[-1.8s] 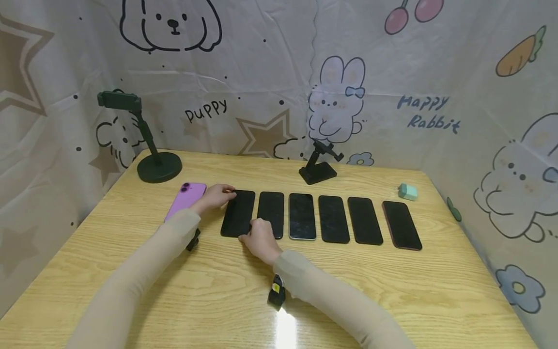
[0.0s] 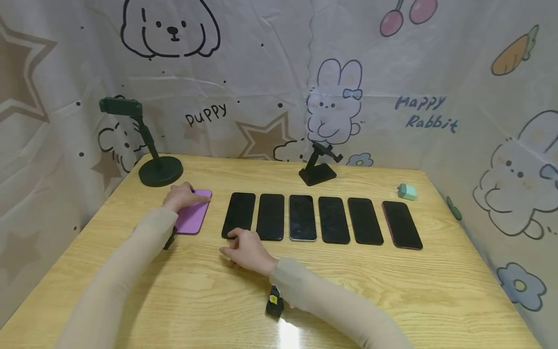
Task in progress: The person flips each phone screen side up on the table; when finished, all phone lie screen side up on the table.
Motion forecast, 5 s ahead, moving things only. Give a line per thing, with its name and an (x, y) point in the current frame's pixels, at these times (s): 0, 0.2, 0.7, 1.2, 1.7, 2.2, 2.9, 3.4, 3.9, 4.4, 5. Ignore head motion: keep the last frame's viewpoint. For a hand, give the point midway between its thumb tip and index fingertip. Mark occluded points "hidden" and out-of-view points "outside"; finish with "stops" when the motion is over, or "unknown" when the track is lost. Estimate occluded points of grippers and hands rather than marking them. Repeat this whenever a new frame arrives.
purple phone with black screen: (193, 211) (193, 212) (193, 214) (193, 214) (192, 214) (196, 215) (196, 218) (194, 219) (195, 216) (200, 212) (206, 206)
left hand: (202, 195) (201, 195) (200, 196) (200, 196) (199, 196) (198, 198) (194, 195) (192, 196) (189, 194) (198, 185) (207, 183)
right hand: (224, 240) (220, 240) (217, 237) (213, 236) (210, 231) (203, 237) (203, 238) (204, 241) (199, 241) (199, 238) (206, 229)

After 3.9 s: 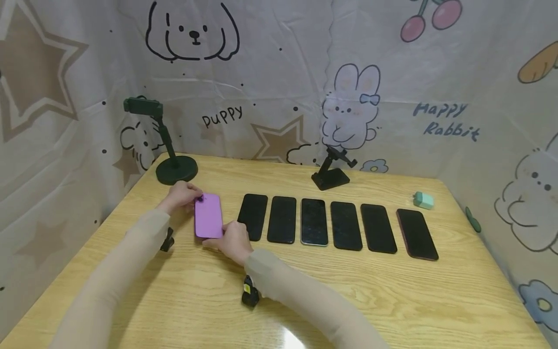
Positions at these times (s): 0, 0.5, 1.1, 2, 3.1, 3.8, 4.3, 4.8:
purple phone with black screen: (208, 215) (214, 212) (220, 206) (218, 210) stops
left hand: (203, 193) (213, 185) (221, 184) (214, 189) (211, 191) (213, 197) stops
right hand: (212, 240) (212, 237) (220, 228) (226, 222) stops

